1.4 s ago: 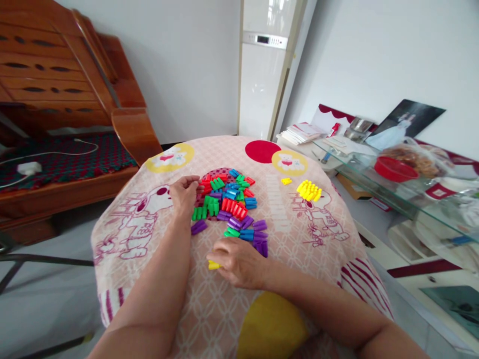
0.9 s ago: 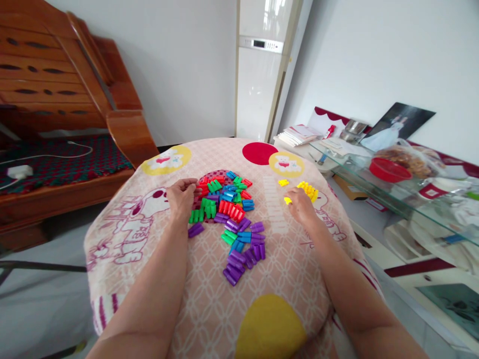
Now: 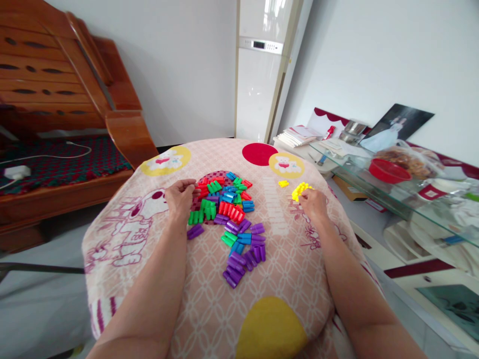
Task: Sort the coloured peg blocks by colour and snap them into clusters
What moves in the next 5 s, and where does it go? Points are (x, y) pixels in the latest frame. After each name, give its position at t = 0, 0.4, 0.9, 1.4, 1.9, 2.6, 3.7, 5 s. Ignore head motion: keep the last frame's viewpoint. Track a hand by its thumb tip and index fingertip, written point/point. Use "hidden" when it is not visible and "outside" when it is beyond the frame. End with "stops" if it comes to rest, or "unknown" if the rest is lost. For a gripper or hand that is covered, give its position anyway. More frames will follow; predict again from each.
small yellow peg block: (283, 183) (283, 183) (277, 191) (270, 199) (310, 196) (301, 198) hidden hidden
yellow peg block: hidden hidden hidden hidden hidden hidden (238, 214) (317, 197)
left hand: (194, 187)/(195, 183) (194, 187)/(196, 183) (193, 187)/(194, 182) (193, 186)/(194, 181) (193, 188)/(195, 183) (191, 184)/(193, 178) (241, 204)/(242, 200) (238, 205)/(243, 206)
right hand: (301, 197)/(299, 198) (304, 196)/(303, 197) (283, 185)/(280, 183) (276, 199)/(271, 198) (314, 197)/(312, 199) (303, 192)/(305, 194) (249, 221)/(242, 221) (319, 199)/(319, 197)

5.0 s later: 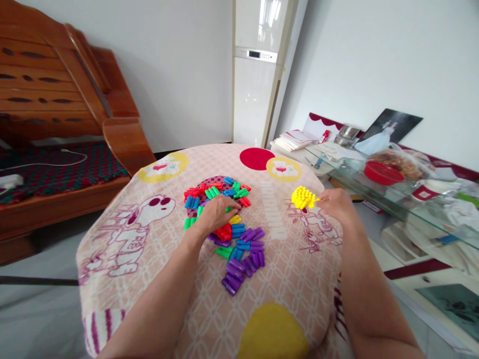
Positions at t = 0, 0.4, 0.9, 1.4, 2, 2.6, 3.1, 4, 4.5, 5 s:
yellow peg block: (235, 219) (235, 219) (236, 219) (253, 216) (319, 198) (315, 200) hidden hidden hidden hidden
red peg block: (225, 233) (225, 233) (225, 233) (225, 233) (225, 233) (225, 233) (225, 233) (225, 233) (245, 211) (281, 212)
left hand: (237, 210)/(241, 211) (232, 208)/(239, 210) (237, 221)/(241, 217) (255, 214)/(257, 207) (241, 203)/(244, 199) (233, 198)/(235, 195) (223, 196)/(227, 193) (219, 195)/(223, 192) (218, 195)/(223, 192) (223, 208)/(226, 208)
right hand: (316, 202)/(317, 201) (311, 205)/(312, 204) (284, 206)/(281, 207) (255, 216)/(253, 216) (323, 196)/(322, 197) (322, 195)/(320, 199) (269, 211)/(267, 214) (233, 235)/(226, 228) (250, 211)/(244, 208) (285, 210)/(281, 211)

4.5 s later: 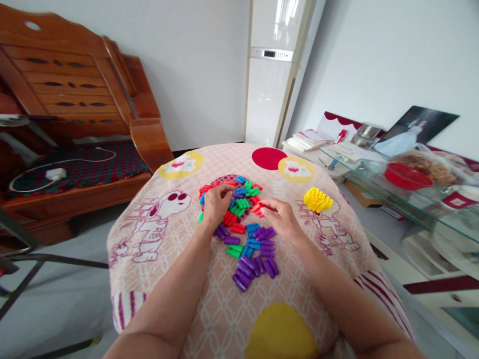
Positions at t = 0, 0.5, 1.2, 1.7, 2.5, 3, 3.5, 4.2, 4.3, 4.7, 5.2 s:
red peg block: (257, 209) (293, 212) (285, 200) (286, 194) stops
red peg block: (229, 219) (229, 219) (229, 217) (229, 215) (230, 209) (275, 195) stops
red peg block: hidden hidden hidden hidden hidden (215, 186) (215, 186) (215, 186) (215, 186) (215, 186) (237, 183)
left hand: (231, 193)/(235, 190) (235, 206)/(238, 206) (228, 216)/(232, 213) (224, 219)/(232, 212) (228, 213)/(232, 211) (273, 194)/(273, 191) (276, 195)/(279, 191) (277, 198)/(277, 193) (277, 198)/(277, 191) (279, 199)/(279, 192) (230, 184)/(233, 179)
right hand: (262, 210)/(256, 207) (297, 210)/(293, 211) (286, 199)/(286, 201) (287, 199)/(285, 198) (285, 198)/(284, 198) (284, 196)/(282, 197) (286, 198)/(282, 198) (284, 197)/(282, 199) (284, 197)/(282, 199) (284, 199)/(281, 197) (287, 199)/(283, 198)

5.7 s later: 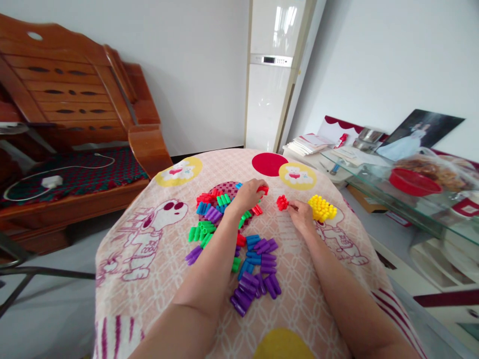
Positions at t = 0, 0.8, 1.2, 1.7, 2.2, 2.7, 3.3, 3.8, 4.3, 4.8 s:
red peg block: (263, 188) (278, 206) (280, 206) hidden hidden hidden hidden hidden hidden hidden
red peg block: (203, 199) (203, 199) (203, 199) (203, 199) (221, 193) (240, 186) (269, 203) (268, 200) (276, 197) (278, 198)
left hand: (260, 192)/(266, 190) (277, 211)/(278, 206) (278, 209)/(278, 201) (243, 192)/(245, 188) (208, 194)/(209, 192) (244, 191)/(246, 188) (268, 207)/(274, 200) (264, 205)/(268, 202) (271, 200)/(276, 197) (267, 197)/(272, 186)

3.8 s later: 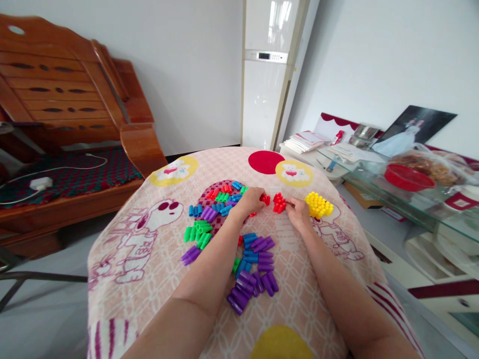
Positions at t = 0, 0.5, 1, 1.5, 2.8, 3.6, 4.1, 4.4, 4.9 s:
red peg block: (265, 198) (272, 195) (274, 196) (274, 196) hidden hidden hidden hidden hidden
red peg block: (213, 194) (213, 194) (213, 194) (211, 186) (268, 197) hidden hidden hidden hidden
red peg block: (226, 187) (226, 187) (226, 187) (226, 187) (226, 187) (228, 186) (250, 185) (263, 189) (268, 195)
left hand: (261, 203)/(265, 200) (268, 199)/(272, 195) (264, 195)/(268, 184) (214, 191)/(214, 191) (264, 199)/(269, 196) (229, 192)/(230, 186) (245, 185)/(251, 180) (257, 190)/(267, 187) (265, 191)/(270, 186)

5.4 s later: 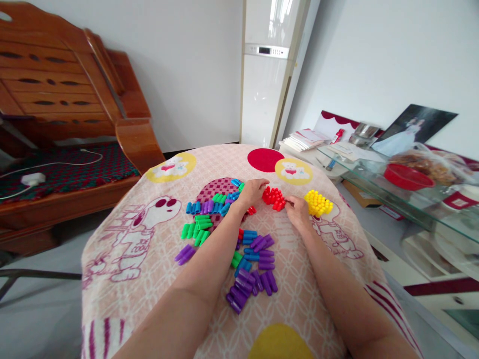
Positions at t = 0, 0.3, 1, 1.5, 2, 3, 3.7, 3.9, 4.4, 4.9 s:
red peg block: (253, 191) (253, 191) (257, 196) (262, 199) hidden hidden hidden hidden hidden hidden
red peg block: (251, 210) (251, 210) (251, 210) (251, 210) (251, 210) (262, 198) hidden hidden hidden hidden
red peg block: (240, 234) (240, 234) (240, 234) (240, 234) (240, 234) (240, 234) (240, 234) (240, 234) (260, 213) (271, 203)
left hand: (263, 186)/(270, 183) (235, 181)/(240, 175) (252, 193)/(255, 193) (258, 195)/(262, 194) (255, 198)/(258, 197) (260, 199)/(262, 194) (246, 220)/(251, 217) (238, 234)/(246, 227) (254, 207)/(256, 207) (267, 207)/(269, 204)

